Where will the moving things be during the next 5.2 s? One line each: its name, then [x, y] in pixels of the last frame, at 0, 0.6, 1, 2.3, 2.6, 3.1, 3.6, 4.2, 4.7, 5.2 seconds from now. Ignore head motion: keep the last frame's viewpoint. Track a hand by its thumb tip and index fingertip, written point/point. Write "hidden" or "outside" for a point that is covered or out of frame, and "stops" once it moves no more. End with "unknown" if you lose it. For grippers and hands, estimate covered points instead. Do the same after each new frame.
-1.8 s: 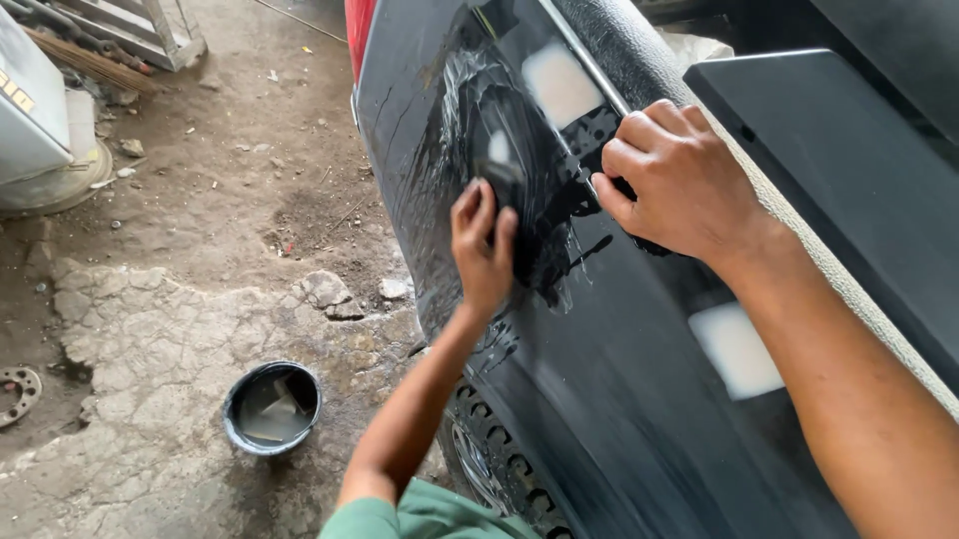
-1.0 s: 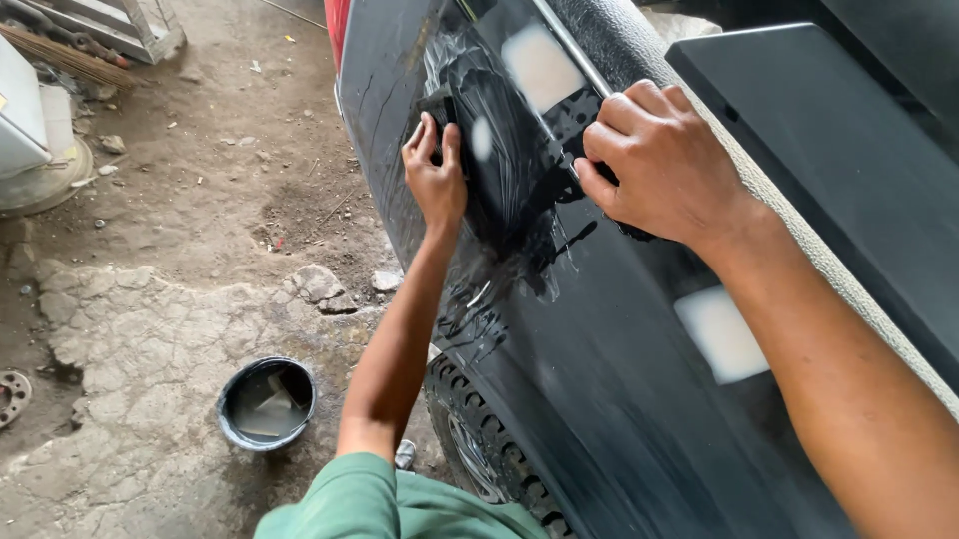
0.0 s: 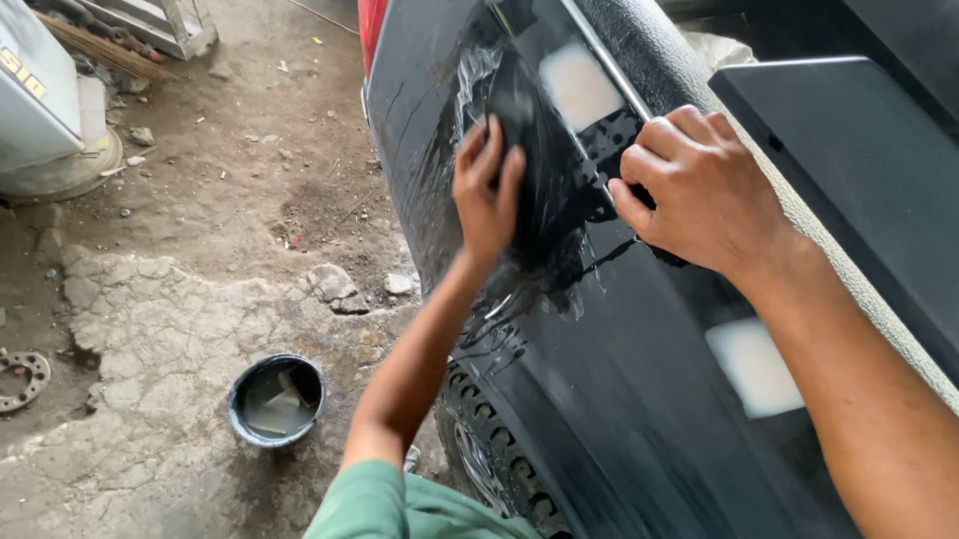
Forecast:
black sanding block with sandpaper: [505, 132] [495, 110] [514, 214] [651, 161] [650, 160] [659, 170] [674, 162] [664, 165] [662, 163] [654, 169]
left hand: [514, 149]/[492, 117] [510, 149]/[486, 114] [526, 237]/[483, 193] [532, 108]/[476, 98] [559, 156]/[498, 133] [599, 243]/[531, 201] [587, 189]/[527, 133] [544, 53]/[486, 24] [570, 164]/[509, 113] [579, 231]/[516, 173]
right hand: [613, 185]/[635, 181] [613, 177]/[636, 173] [602, 208]/[619, 172] [652, 137]/[679, 105] [655, 132]/[676, 101] [660, 140]/[677, 109] [672, 137]/[703, 99] [668, 139]/[698, 101] [665, 139]/[689, 104] [656, 141]/[676, 112]

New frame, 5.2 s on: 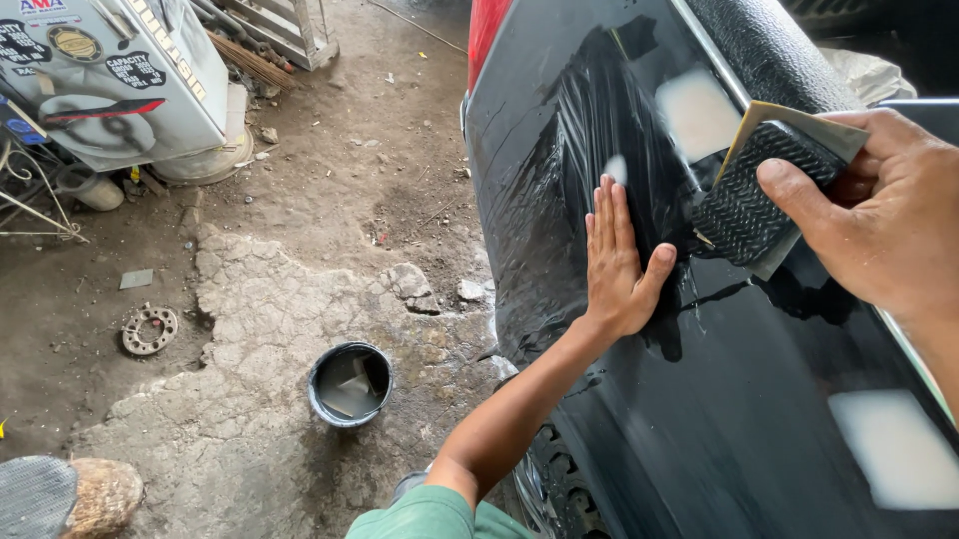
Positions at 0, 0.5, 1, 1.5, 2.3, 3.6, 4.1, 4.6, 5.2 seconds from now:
black sanding block with sandpaper: [766, 192] [770, 195] [763, 195] [756, 196] [756, 198] [611, 227] [600, 192] [604, 202] [638, 227]
left hand: [671, 247]/[612, 185] [677, 295]/[622, 225] [658, 113]/[602, 65] [662, 195]/[605, 139] [667, 286]/[608, 219] [634, 234]/[600, 202] [607, 202]/[584, 168] [605, 202]/[574, 164] [630, 217]/[618, 186]
right hand: [772, 164]/[798, 137] [774, 169]/[800, 143] [769, 170]/[799, 139] [761, 171]/[797, 142] [759, 171]/[791, 141] [746, 196]/[770, 167] [738, 201]/[760, 176] [696, 231]/[718, 176] [655, 269]/[655, 188]

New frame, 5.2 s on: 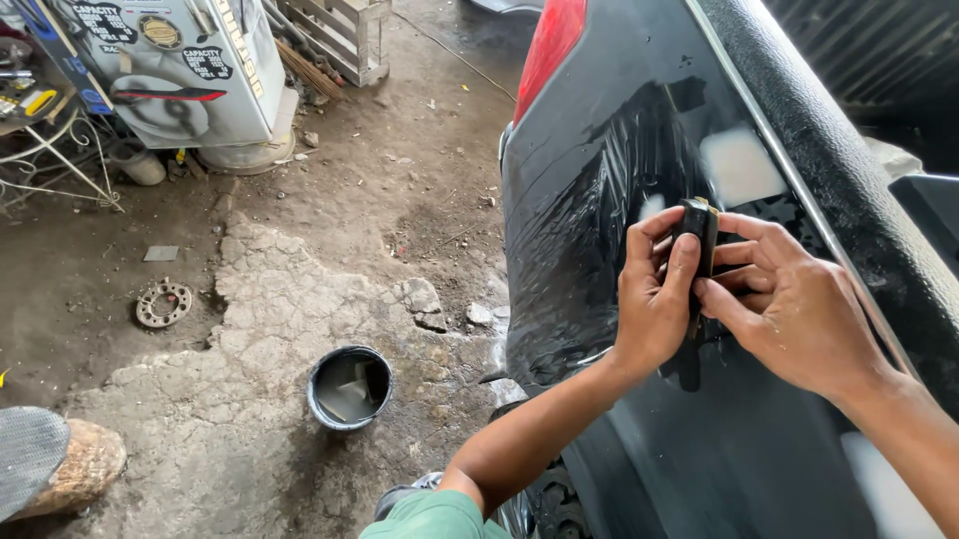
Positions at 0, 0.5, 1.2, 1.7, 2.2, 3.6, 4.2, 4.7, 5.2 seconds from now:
black sanding block with sandpaper: [695, 252] [682, 250] [663, 240] [657, 238] [655, 238] [652, 203] [657, 163] [643, 220] [659, 157]
left hand: [689, 242]/[680, 214] [697, 245]/[690, 225] [690, 250]/[659, 223] [681, 247]/[661, 221] [681, 248]/[659, 218] [663, 218]/[655, 180] [665, 193]/[657, 154] [653, 225]/[649, 189] [663, 186]/[658, 148]
right hand: [708, 289]/[718, 220] [689, 306]/[705, 226] [809, 229]/[822, 192] [792, 234]/[800, 210] [793, 238]/[795, 218] [798, 235]/[798, 210] [792, 242]/[794, 215] [791, 224]/[793, 199] [784, 226]/[786, 201]

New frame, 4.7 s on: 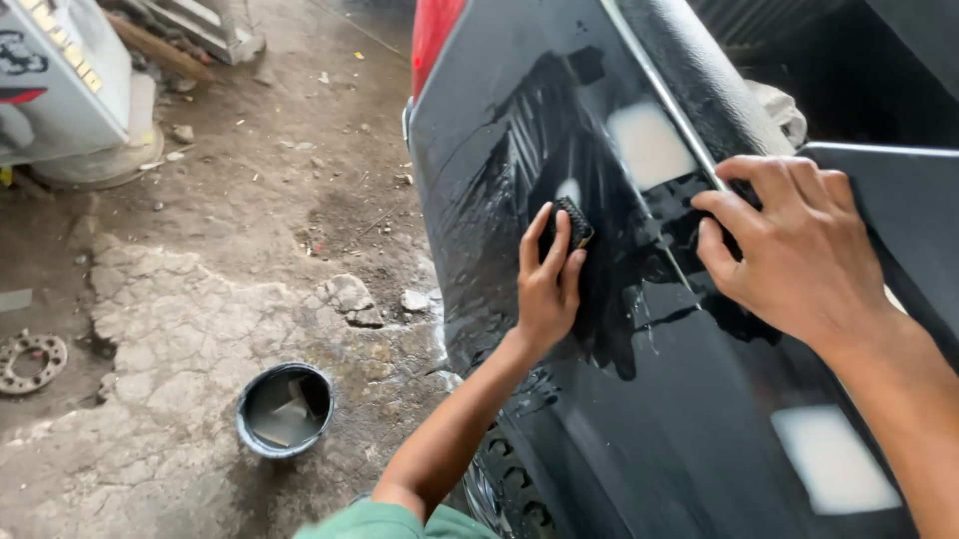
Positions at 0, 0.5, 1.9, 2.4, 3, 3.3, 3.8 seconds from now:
black sanding block with sandpaper: [566, 228] [570, 157] [563, 210] [566, 189] [567, 225] [568, 209] [566, 194]
left hand: [578, 232]/[567, 194] [580, 188]/[568, 147] [571, 221]/[563, 179] [575, 213]/[567, 168] [572, 235]/[566, 195] [573, 220]/[566, 179] [571, 219]/[567, 178]

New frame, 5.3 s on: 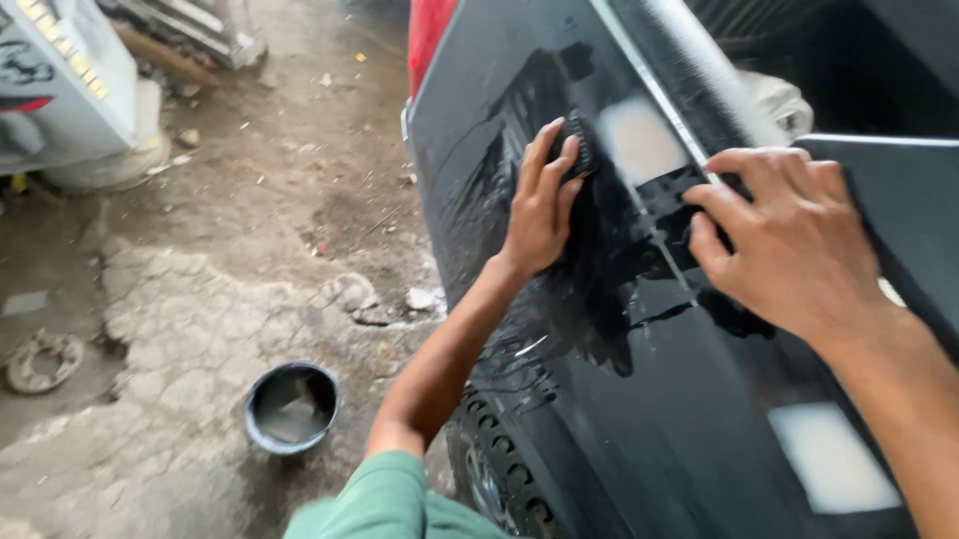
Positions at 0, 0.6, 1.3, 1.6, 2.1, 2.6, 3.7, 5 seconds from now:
black sanding block with sandpaper: [569, 153] [563, 178] [561, 182] [568, 202] [565, 149] [556, 247] [757, 170] [739, 167]
left hand: [570, 194]/[571, 154] [573, 203]/[573, 165] [575, 211]/[574, 175] [570, 212]/[568, 178] [568, 196]/[568, 159] [567, 260]/[563, 226] [618, 136]/[560, 92] [605, 149]/[550, 102]
right hand: [704, 223]/[703, 194] [710, 221]/[708, 194] [710, 218]/[707, 190] [707, 206]/[704, 181] [705, 215]/[701, 190] [709, 212]/[706, 187] [733, 203]/[774, 170] [716, 198]/[755, 162]

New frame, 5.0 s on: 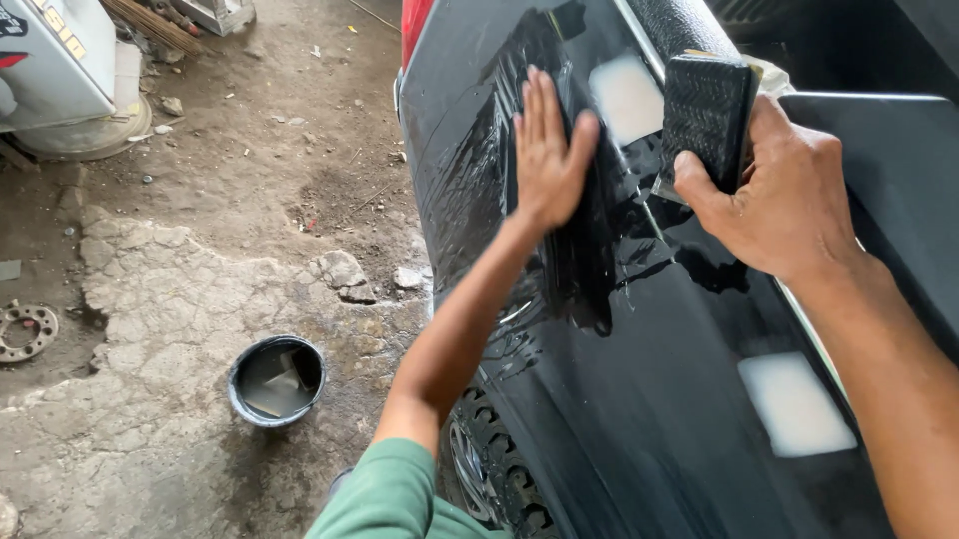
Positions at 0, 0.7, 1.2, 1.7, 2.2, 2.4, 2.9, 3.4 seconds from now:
black sanding block with sandpaper: [706, 124] [708, 128] [702, 135] [718, 122] [715, 108] [711, 111] [712, 109] [721, 152]
left hand: [586, 115]/[536, 70] [602, 174]/[542, 144] [614, 256]/[555, 211] [594, 89]/[548, 50] [566, 1]/outside [580, 67]/[537, 31] [595, 35]/[551, 0] [586, 292]/[548, 227]
right hand: [683, 154]/[720, 120] [684, 157]/[719, 120] [678, 161]/[714, 121] [687, 153]/[725, 107] [692, 139]/[727, 103] [687, 141]/[724, 104] [690, 138]/[725, 95] [696, 176]/[729, 132]

